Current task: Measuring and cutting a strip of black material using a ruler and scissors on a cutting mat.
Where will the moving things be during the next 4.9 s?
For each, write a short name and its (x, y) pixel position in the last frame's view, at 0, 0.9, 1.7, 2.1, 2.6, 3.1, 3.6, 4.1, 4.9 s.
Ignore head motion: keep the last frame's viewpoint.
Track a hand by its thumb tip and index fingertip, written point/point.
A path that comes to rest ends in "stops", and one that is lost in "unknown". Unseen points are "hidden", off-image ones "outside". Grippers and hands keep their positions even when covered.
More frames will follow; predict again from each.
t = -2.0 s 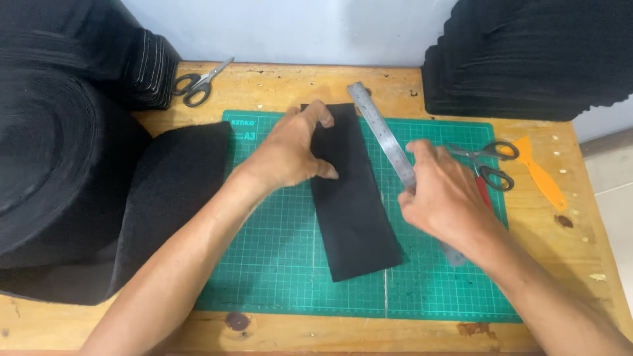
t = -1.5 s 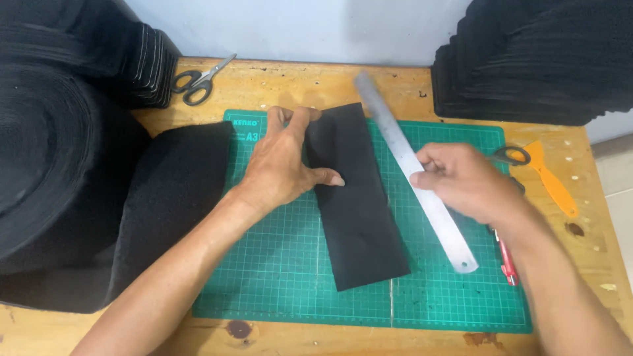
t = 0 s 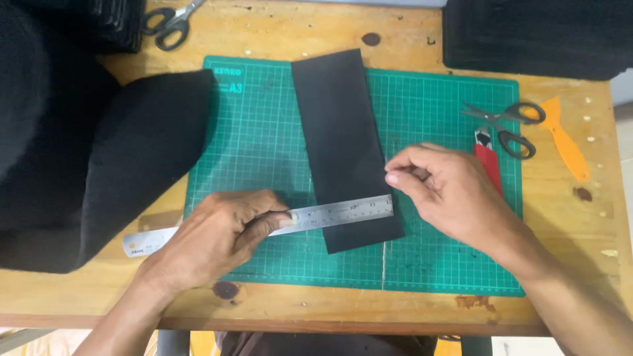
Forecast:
black fabric strip: (344, 148) (339, 144) (340, 144) (341, 147) (343, 162) (343, 156) stops
steel ruler: (265, 223) (277, 250) (276, 256) (276, 256) (252, 157) (253, 148) stops
left hand: (284, 220)/(286, 223) (293, 242)/(293, 243) (292, 248)/(295, 243) (292, 249)/(294, 246) (279, 144)/(279, 150) (276, 140)/(280, 140) (269, 140)/(285, 133) stops
right hand: (387, 178)/(386, 181) (385, 216)/(373, 170) (385, 220)/(373, 172) (386, 214)/(372, 173) (386, 206)/(371, 170) stops

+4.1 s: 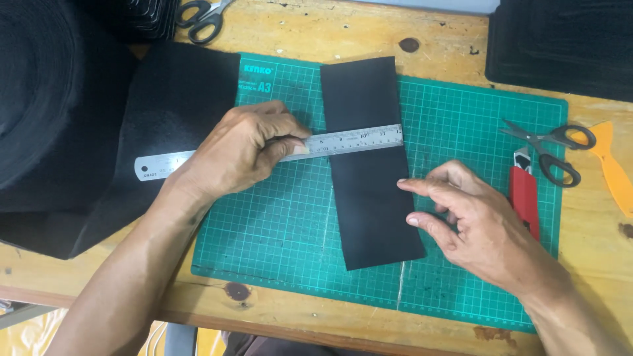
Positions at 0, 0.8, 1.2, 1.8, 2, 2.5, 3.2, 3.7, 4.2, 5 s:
black fabric strip: (369, 166) (369, 166) (371, 166) (369, 166) (370, 166) (369, 167) (370, 167) (375, 190) stops
steel ruler: (275, 150) (272, 151) (272, 149) (274, 150) (272, 151) (273, 153) (275, 152) (273, 110) (259, 113) (256, 93)
left hand: (301, 146)/(313, 140) (299, 146)/(313, 139) (298, 145)/(312, 139) (297, 144)/(311, 139) (296, 145)/(312, 140) (296, 145)/(312, 140) (297, 144)/(311, 139) (291, 101)/(306, 100) (281, 106)/(291, 110) (281, 103)/(287, 106)
right hand: (411, 223)/(398, 185) (412, 223)/(398, 186) (412, 223)/(398, 185) (412, 224)/(398, 185) (412, 223)/(398, 186) (413, 224)/(398, 186) (411, 222)/(396, 182) (427, 241)/(409, 213) (396, 248)/(415, 220) (393, 246)/(411, 216)

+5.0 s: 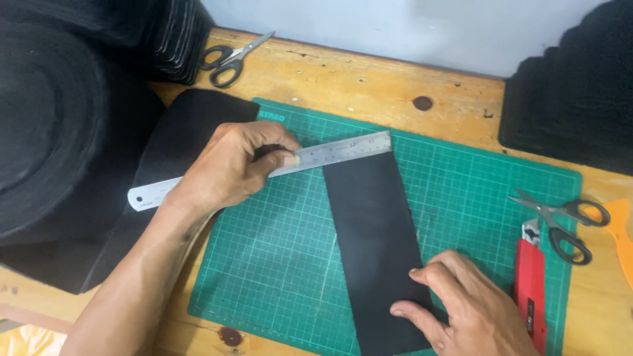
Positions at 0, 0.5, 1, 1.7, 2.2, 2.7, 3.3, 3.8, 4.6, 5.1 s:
black fabric strip: (376, 242) (379, 245) (378, 239) (384, 242) (413, 212) (389, 175) (379, 156) (361, 129) (323, 118) (289, 87)
steel ruler: (267, 168) (260, 163) (264, 159) (304, 190) (320, 244) stops
black-handled scissors: (559, 220) (559, 220) (559, 220) (559, 220) (559, 220) (559, 216) (559, 210) (566, 205) (505, 214) (516, 225)
left hand: (292, 156)/(299, 159) (292, 155)/(299, 158) (281, 145)/(293, 150) (301, 150)/(307, 135) (410, 223)/(377, 194) (375, 193)/(384, 162) (370, 176)/(377, 145) (369, 169)/(370, 148) (312, 113)/(319, 96) (279, 97)/(274, 78)
right hand: (393, 307)/(415, 277) (394, 304)/(415, 275) (398, 304)/(420, 248) (426, 296)/(432, 259) (436, 269)/(432, 249) (580, 259)/(596, 224) (565, 236)/(581, 202) (561, 234)/(594, 224) (499, 241)/(508, 234) (283, 347)/(268, 286)

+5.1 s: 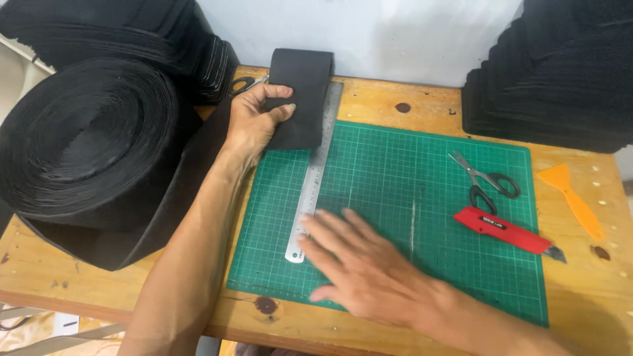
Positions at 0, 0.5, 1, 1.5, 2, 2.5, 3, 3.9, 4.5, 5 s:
black fabric strip: (302, 99) (308, 114) (330, 116) (352, 122) (350, 121) (345, 123) (353, 84) (364, 160) (370, 139) (324, 154)
steel ruler: (315, 170) (383, 187) (476, 197) (477, 209) stops
black-handled scissors: (482, 182) (482, 182) (482, 182) (482, 168) (478, 169) (479, 159) (488, 148) (490, 170) stops
orange plastic scraper: (574, 201) (574, 201) (574, 201) (574, 201) (574, 201) (574, 201) (574, 201) (567, 202) (565, 203) (591, 156)
left hand: (294, 107)/(291, 93) (303, 115)/(300, 102) (334, 133)/(333, 128) (360, 157)/(354, 135) (360, 154)/(354, 136) (360, 140)/(346, 122) (378, 99)/(363, 69) (378, 190)/(340, 158) (350, 149)/(355, 136) (321, 135)/(317, 107)
right hand: (315, 300)/(300, 241) (380, 298)/(378, 249) (483, 277)/(485, 252) (493, 175)/(502, 183) (481, 183)/(500, 175) (489, 179)/(503, 152) (471, 176)/(466, 197) (526, 175)/(524, 160) (555, 206)/(571, 194) (585, 153)/(577, 158)

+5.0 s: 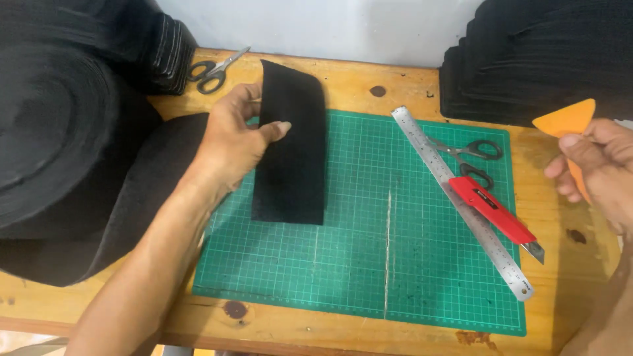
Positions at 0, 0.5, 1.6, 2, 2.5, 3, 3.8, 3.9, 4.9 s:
black fabric strip: (293, 146) (346, 210) (349, 207) (345, 205) (345, 206) (342, 207) (334, 217) (338, 207) (341, 204)
orange plastic scraper: (572, 138) (455, 151) (363, 119) (351, 204) (327, 116) (319, 152) (303, 162) (322, 180) (331, 132)
left hand: (288, 126)/(282, 95) (344, 201)/(320, 143) (329, 280)/(333, 244) (326, 284)/(325, 250) (324, 283)/(324, 250) (322, 283)/(324, 253) (320, 281)/(321, 248) (320, 281)/(321, 248) (326, 284)/(326, 248)
right hand: (565, 136)/(557, 141) (474, 178)/(454, 160) (383, 133)/(375, 125) (367, 235)/(353, 210) (353, 125)/(344, 116) (341, 171)/(327, 157) (336, 184)/(316, 170) (345, 204)/(330, 191) (358, 136)/(356, 139)

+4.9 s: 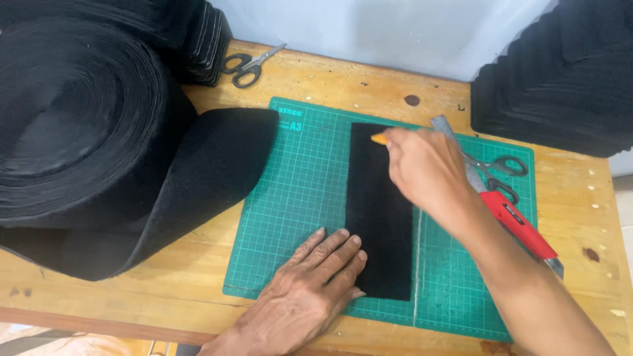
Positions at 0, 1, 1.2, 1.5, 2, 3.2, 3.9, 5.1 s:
black fabric strip: (382, 212) (385, 221) (392, 230) (389, 225) (374, 206) (361, 211) (372, 210) (361, 215)
orange plastic scraper: (382, 139) (443, 171) (443, 194) (416, 236) (406, 200) (348, 147) (429, 176) (406, 182)
left hand: (364, 291)/(365, 254) (358, 270)/(366, 220) (385, 285)/(376, 234) (390, 313)/(384, 247) (384, 315)/(374, 235) (376, 313)/(372, 239) (387, 318)/(371, 234) (385, 323)/(381, 245)
right hand: (396, 143)/(391, 147) (453, 191)/(442, 162) (452, 217)/(442, 189) (424, 258)/(413, 232) (415, 218)/(409, 206) (360, 156)/(353, 157) (441, 190)/(431, 170) (414, 195)/(402, 180)

